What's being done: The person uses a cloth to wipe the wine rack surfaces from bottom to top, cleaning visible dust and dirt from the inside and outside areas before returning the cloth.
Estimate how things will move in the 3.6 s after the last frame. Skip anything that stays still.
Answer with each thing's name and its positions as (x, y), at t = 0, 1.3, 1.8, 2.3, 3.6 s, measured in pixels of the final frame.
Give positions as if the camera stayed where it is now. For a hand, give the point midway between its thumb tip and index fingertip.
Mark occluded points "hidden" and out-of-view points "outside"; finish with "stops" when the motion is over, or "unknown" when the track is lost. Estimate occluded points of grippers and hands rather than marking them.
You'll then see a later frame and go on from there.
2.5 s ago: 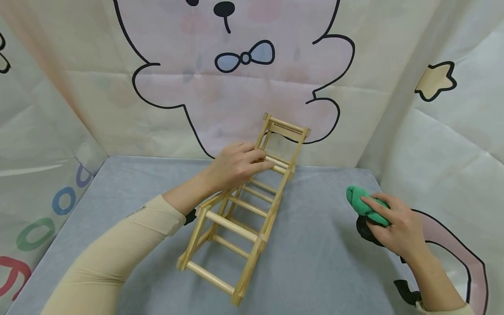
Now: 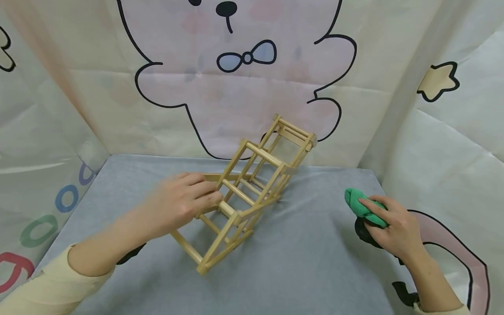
wooden lattice wine rack: (246, 188) (239, 179) (239, 178) (241, 178) (245, 178)
green cloth: (363, 207) (358, 207) (357, 208) (359, 207) (364, 194)
left hand: (220, 197) (211, 190) (209, 188) (201, 184) (191, 176)
right hand: (371, 211) (365, 211) (363, 211) (364, 211) (370, 198)

